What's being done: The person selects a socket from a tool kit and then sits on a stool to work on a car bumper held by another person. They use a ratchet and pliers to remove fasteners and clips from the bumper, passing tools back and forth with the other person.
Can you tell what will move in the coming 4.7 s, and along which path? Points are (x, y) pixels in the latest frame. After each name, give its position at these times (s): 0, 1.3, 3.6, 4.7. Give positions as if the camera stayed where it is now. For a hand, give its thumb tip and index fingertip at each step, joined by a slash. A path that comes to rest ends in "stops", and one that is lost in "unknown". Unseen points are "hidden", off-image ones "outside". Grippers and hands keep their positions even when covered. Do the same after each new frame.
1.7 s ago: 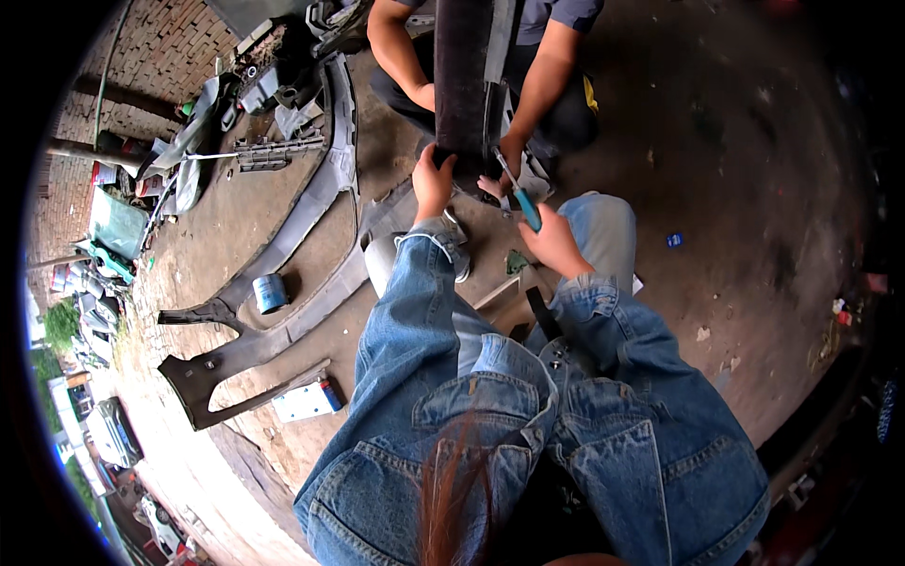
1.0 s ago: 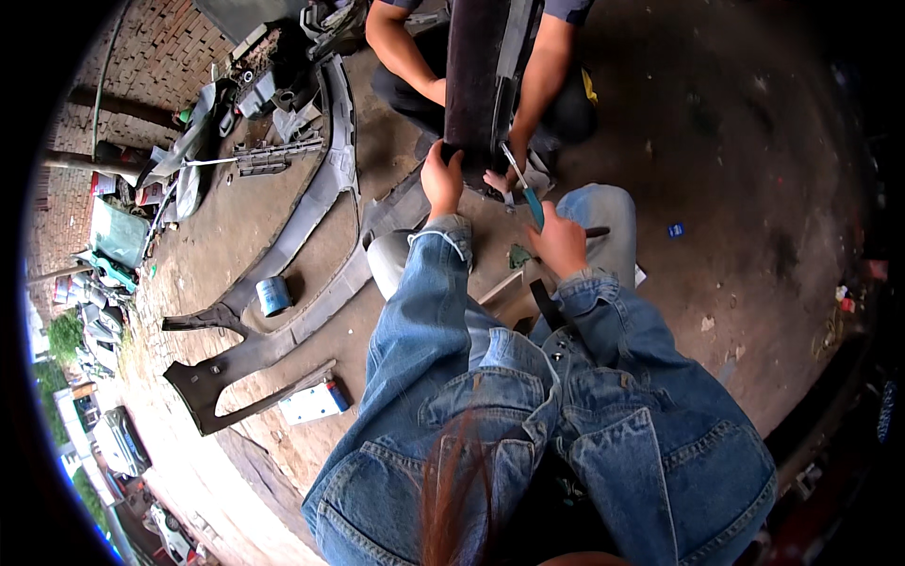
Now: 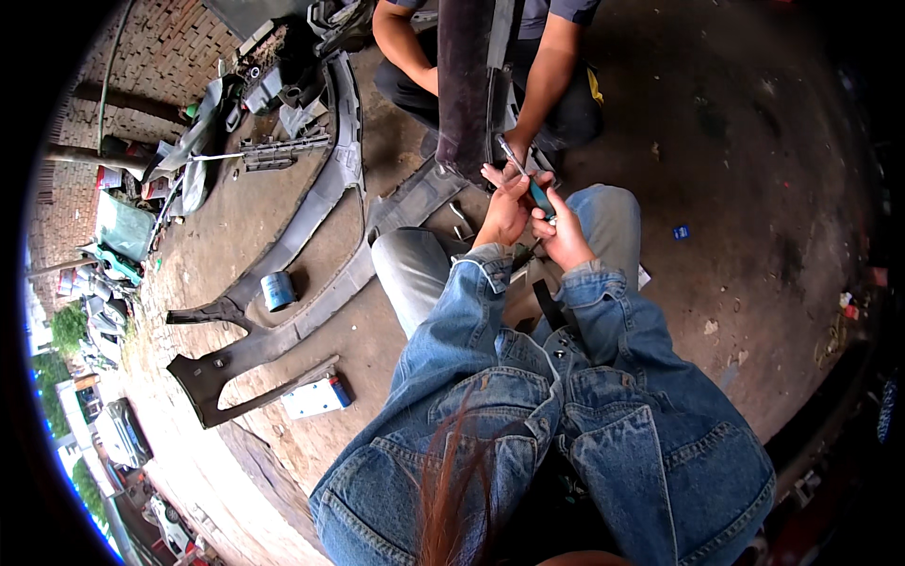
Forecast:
left hand: (522, 174)/(539, 173) (507, 174)/(517, 181) (530, 178)/(539, 184) (537, 184)/(547, 195)
right hand: (552, 189)/(537, 196) (536, 186)/(526, 197) (521, 206)/(531, 197) (573, 231)/(548, 241)

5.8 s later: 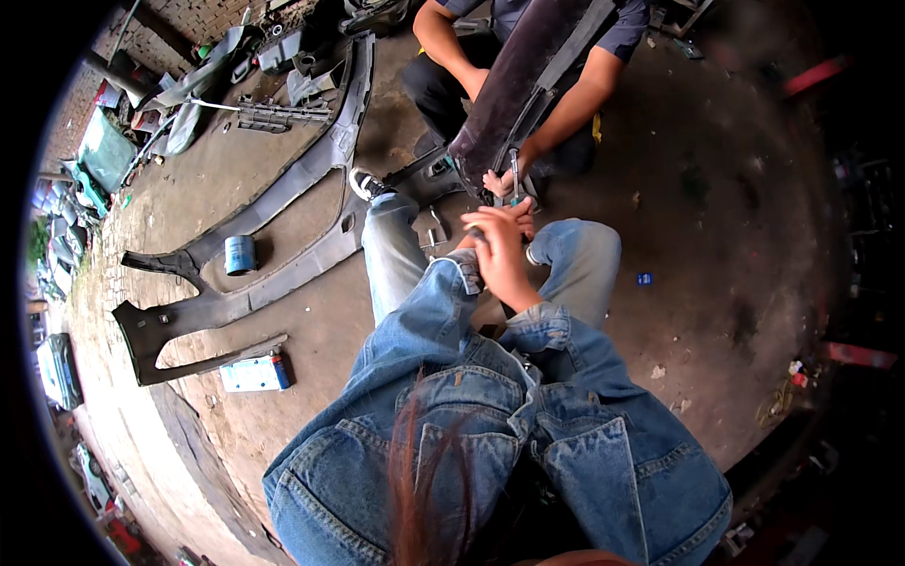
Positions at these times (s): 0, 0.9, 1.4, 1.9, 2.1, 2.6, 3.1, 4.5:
ratchet with teal-handled socket driver: (518, 209) (517, 211) (522, 228) (500, 221) (518, 223) (521, 222) (510, 250) (433, 258)
left hand: (530, 196)/(531, 210) (527, 199)/(531, 212) (526, 204)/(531, 214) (507, 206)/(510, 217) (525, 206)/(528, 218) (533, 210)/(533, 222) (521, 242)/(521, 257) (439, 243)/(446, 251)
right hand: (480, 237)/(473, 222) (460, 244)/(455, 234) (582, 226)/(581, 228) (531, 223)/(540, 210) (575, 247)/(573, 247) (444, 262)/(434, 256) (524, 154)/(507, 163) (514, 155)/(510, 155)

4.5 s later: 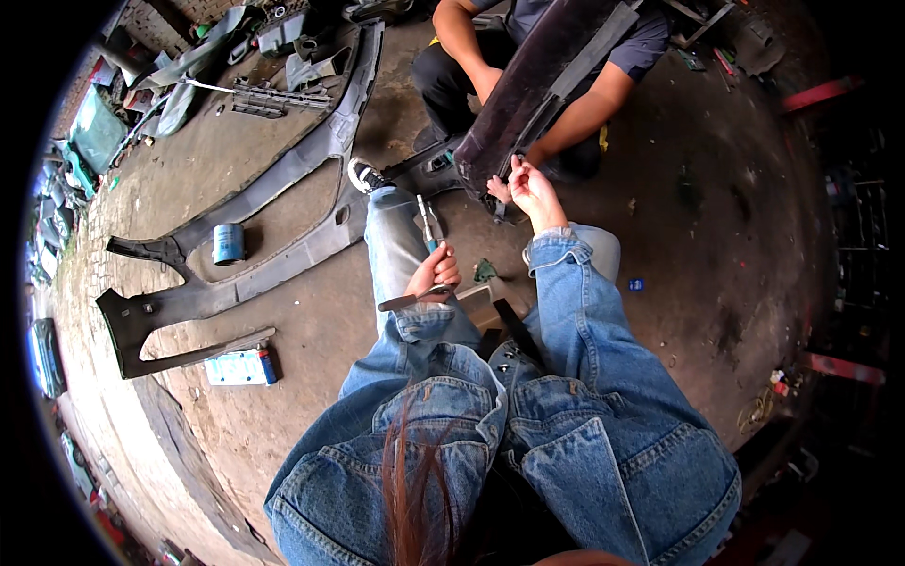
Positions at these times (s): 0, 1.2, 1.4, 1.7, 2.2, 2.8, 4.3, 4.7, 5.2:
ratchet with teal-handled socket driver: (436, 260) (434, 258) (441, 253) (435, 258) (435, 259) hidden (438, 251) (448, 253) (457, 262)
right hand: (522, 159)/(518, 159) (515, 156)/(511, 165) (528, 152)/(527, 159) (516, 154)/(510, 162) (514, 157)/(514, 165) (515, 156)/(511, 161) (462, 298)/(452, 274) (457, 292)/(455, 276) (464, 287)/(473, 280)

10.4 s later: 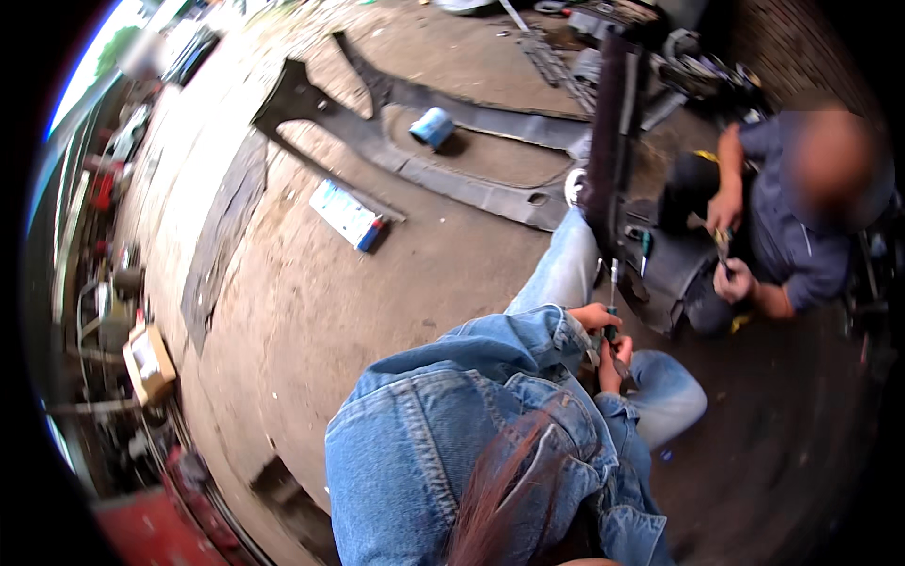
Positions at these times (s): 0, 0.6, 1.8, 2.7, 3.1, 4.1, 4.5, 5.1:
ratchet with teal-handled socket driver: (611, 321) (620, 325) (581, 319) (585, 319) (581, 313) (572, 295) (577, 296) (582, 303)
dark purple car bumper: (614, 149) (614, 149) (614, 149) (614, 149) (561, 122) (572, 157) (593, 146) (561, 144)
left hand: (618, 322)/(608, 329) (629, 327)/(616, 334) (561, 236)/(561, 246) (531, 160)/(536, 145) (540, 161)/(550, 153) (556, 181)/(561, 182) (562, 193)/(568, 178) (554, 222)/(561, 211)
right hand: (604, 339)/(611, 341) (610, 337)/(619, 329) (573, 327)/(579, 327) (578, 329)/(582, 329) (574, 321)/(578, 321) (568, 300)/(565, 300) (573, 303)/(570, 307) (578, 308)/(575, 310)

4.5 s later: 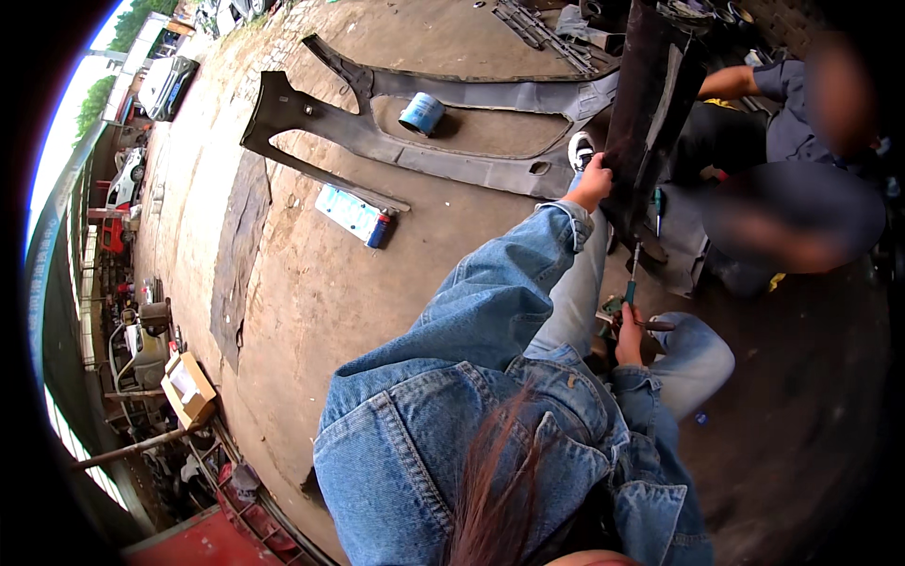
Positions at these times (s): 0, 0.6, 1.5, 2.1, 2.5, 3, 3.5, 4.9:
ratchet with teal-handled socket driver: (629, 296) (633, 300) (624, 303) (635, 201) (638, 182) (651, 185) (655, 186) (652, 178)
dark purple car bumper: (648, 120) (604, 116) stops
yellow and green pliers: (753, 201) (753, 201) (753, 201) (753, 201) (753, 201) (753, 201) (753, 201) (666, 88)
left hand: (610, 176)/(615, 157) (602, 211)/(609, 196) (614, 204)/(621, 215) (644, 189)/(642, 206) (635, 160)/(640, 175) (651, 168)/(657, 184) (656, 170)/(662, 187) (650, 160)/(657, 174)
right hand: (626, 304)/(622, 308) (629, 307)/(625, 308) (619, 307)/(616, 308) (646, 235)/(650, 219) (674, 131)/(664, 139) (667, 131)/(666, 144) (666, 132)/(665, 143) (668, 67)/(652, 61)

